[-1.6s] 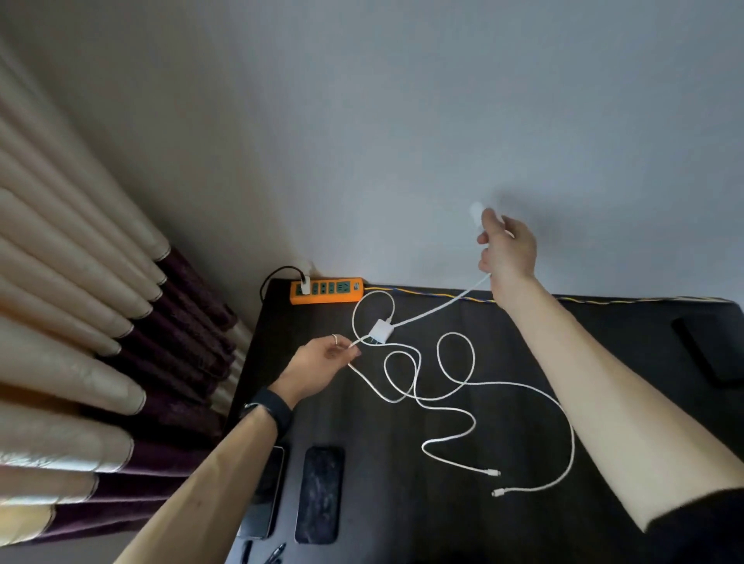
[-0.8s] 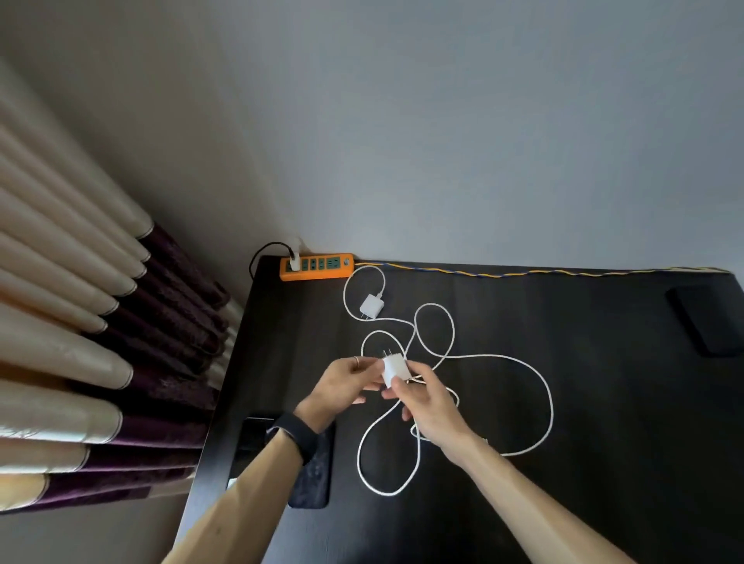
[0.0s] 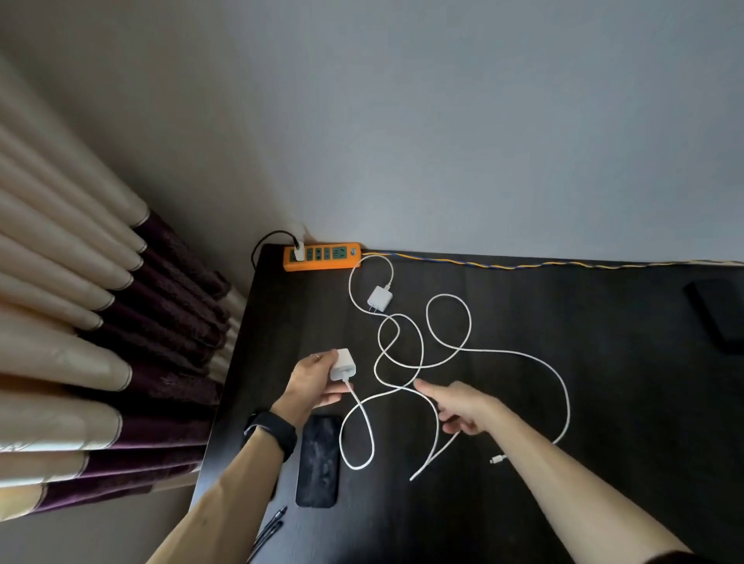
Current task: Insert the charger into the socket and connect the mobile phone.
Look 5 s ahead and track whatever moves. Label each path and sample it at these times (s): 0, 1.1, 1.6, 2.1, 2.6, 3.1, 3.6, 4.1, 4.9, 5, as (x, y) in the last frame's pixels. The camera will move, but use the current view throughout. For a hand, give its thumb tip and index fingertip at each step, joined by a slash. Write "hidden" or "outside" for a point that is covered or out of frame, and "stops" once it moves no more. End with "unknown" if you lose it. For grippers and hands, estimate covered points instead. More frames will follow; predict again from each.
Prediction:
white charger plug: (342, 364) (325, 306) (313, 271) (308, 246) stops
white charger plug: (379, 299) (379, 299) (434, 277) stops
long white charging cable: (418, 369) (420, 358) (407, 352) (421, 340) (420, 345) (419, 347) (418, 347) (443, 354) (425, 429) (415, 474)
thin white charging cable: (420, 361) (435, 265) (469, 260) (471, 269) stops
black smartphone: (319, 461) (319, 461) (319, 461) (319, 461) (319, 461) (319, 461) (319, 461) (330, 440) (341, 492) (349, 503)
left hand: (335, 352)/(341, 357) (340, 317)/(321, 301) (321, 273)/(308, 266) (308, 247)/(304, 231) (315, 252)/(314, 238) (318, 252)/(315, 242) (323, 347)/(330, 322) (342, 479)/(308, 434) (363, 557)/outside outside
right hand: (416, 383)/(440, 410) (404, 313)/(413, 288) (429, 299)/(425, 273) (357, 313)/(362, 287) (358, 308)/(362, 287) (357, 314)/(362, 288) (399, 381)/(397, 365) (491, 489)/(500, 443) outside outside

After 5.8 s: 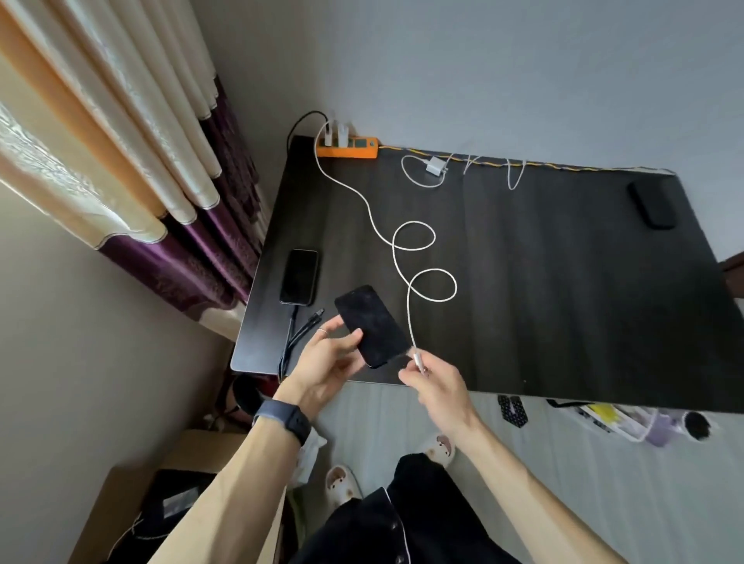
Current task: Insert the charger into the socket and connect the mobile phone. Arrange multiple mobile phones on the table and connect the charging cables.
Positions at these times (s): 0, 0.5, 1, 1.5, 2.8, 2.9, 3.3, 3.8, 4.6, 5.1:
long white charging cable: (398, 267) (391, 264) (402, 266) (402, 268) (382, 251) (381, 252) (377, 255) (368, 259) stops
black smartphone: (373, 326) (370, 304) (400, 318) (408, 325) (357, 287) (356, 283) (352, 278) (343, 280) stops
left hand: (364, 339)/(360, 320) (363, 318)/(372, 298) (398, 333)/(402, 314) (405, 344)/(399, 318) (345, 284)/(344, 266) (345, 279)/(340, 262) (366, 292)/(335, 266) (357, 295)/(327, 270) (429, 290)/(420, 270) (640, 287)/(631, 263)
right hand: (402, 371)/(404, 379) (418, 375)/(418, 368) (450, 378)/(442, 377) (449, 390)/(438, 396) (397, 322)/(403, 313) (393, 329)/(401, 315) (391, 336)/(399, 312) (374, 340)/(378, 322) (507, 307)/(504, 295) (711, 327)/(706, 313)

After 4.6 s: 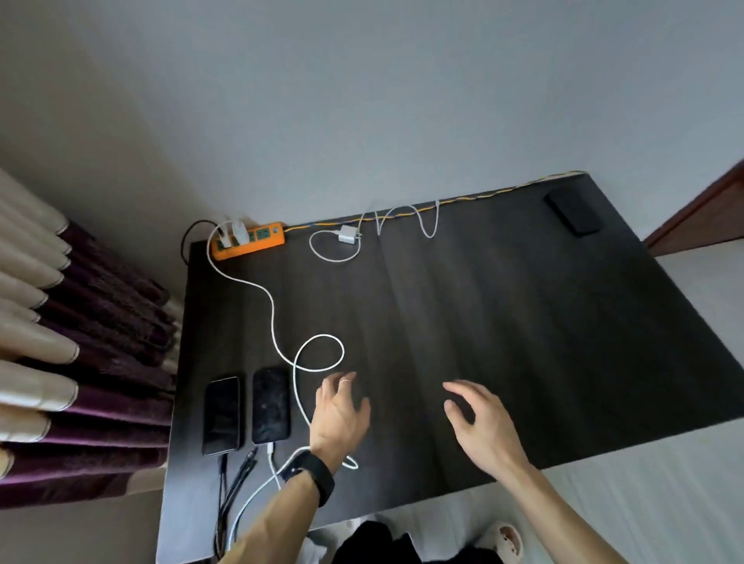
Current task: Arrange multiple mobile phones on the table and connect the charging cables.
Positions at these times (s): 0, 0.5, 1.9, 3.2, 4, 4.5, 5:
large black smartphone: (573, 210) (573, 210) (571, 206) (545, 402) (452, 415) (386, 388) (359, 386)
left hand: (364, 402)/(351, 376) (581, 344)/(565, 315) (617, 220)/(591, 209) (559, 414)/(542, 374) (451, 462)/(432, 451) (337, 439)/(322, 399) (315, 455)/(317, 421)
right hand: (449, 407)/(444, 389) (665, 375)/(656, 355) (669, 319)/(667, 283) (585, 382)/(571, 369) (480, 448)/(475, 413) (397, 403)/(398, 378) (367, 397)/(372, 373)

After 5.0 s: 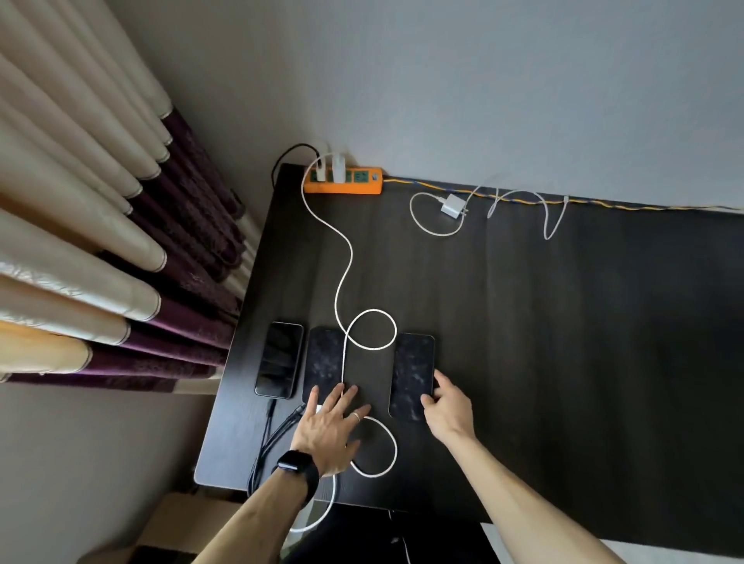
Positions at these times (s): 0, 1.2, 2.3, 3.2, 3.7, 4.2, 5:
white charger plug: (453, 206) (453, 206) (451, 230) (411, 248) (394, 215) (365, 165) (354, 166)
thin white charging cable: (494, 205) (494, 205) (491, 214) (474, 192) (472, 200) (447, 170) (423, 179)
large black smartphone: (413, 376) (414, 376) (416, 361) stops
left hand: (359, 437)/(367, 401) (360, 382)/(347, 349) (453, 233)/(447, 218) (412, 240)/(419, 261) (322, 270)/(304, 241) (323, 278)/(305, 237) (323, 277)/(303, 235)
right hand: (425, 396)/(435, 370) (423, 391)/(424, 360) (485, 310)/(488, 276) (411, 256)/(410, 244) (402, 210)/(401, 207) (366, 154)/(367, 157) (346, 160)/(356, 169)

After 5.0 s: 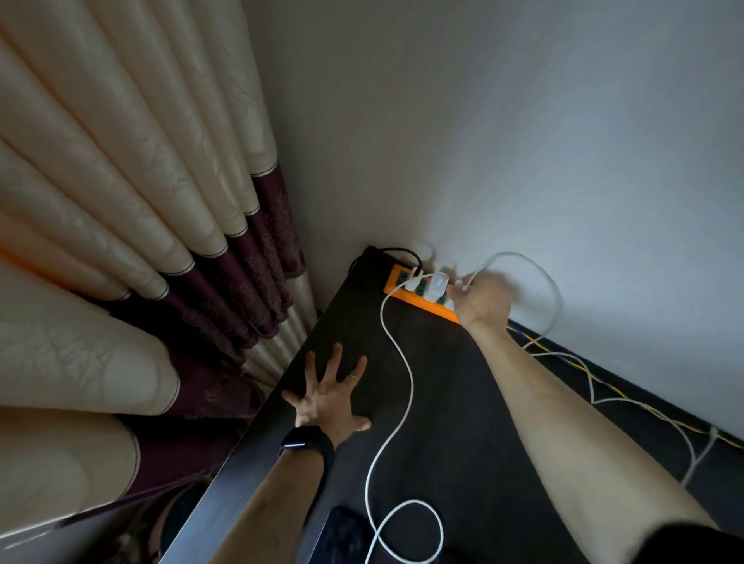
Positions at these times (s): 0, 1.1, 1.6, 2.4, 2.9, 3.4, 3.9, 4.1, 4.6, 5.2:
thin white charging cable: (541, 347) (586, 402) (548, 489) outside outside outside outside outside outside outside
left hand: (368, 422)/(363, 353) outside/(531, 503) outside outside outside outside outside outside outside outside
right hand: (452, 283)/(458, 295) (639, 515)/(633, 513) outside outside outside outside outside outside outside outside

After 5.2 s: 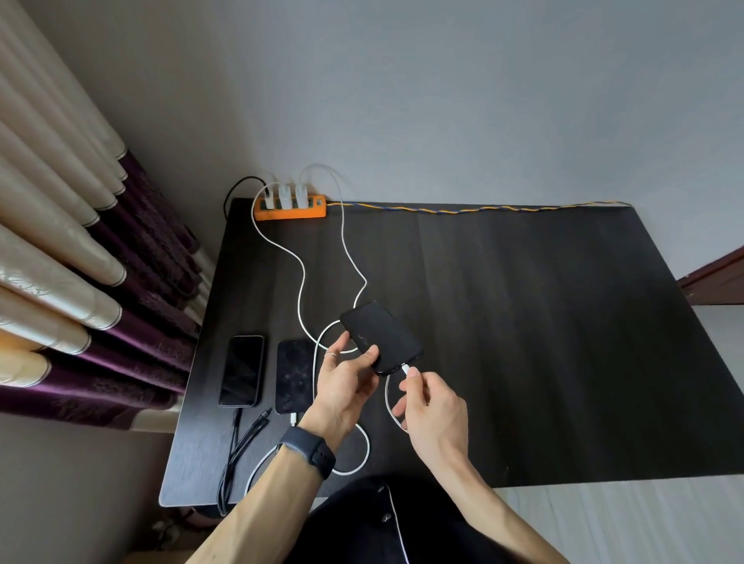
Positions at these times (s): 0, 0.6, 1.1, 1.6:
thin white charging cable: (365, 283) (364, 281) (388, 292) (391, 288)
large black smartphone: (381, 337) (381, 338) (382, 388) (389, 372)
left hand: (379, 351)/(356, 331) (377, 359)/(357, 330) (374, 410)/(362, 379) (366, 390)/(368, 369)
right hand: (412, 369)/(401, 390) (402, 382)/(391, 402) (433, 448)/(430, 390) (391, 390)/(413, 376)

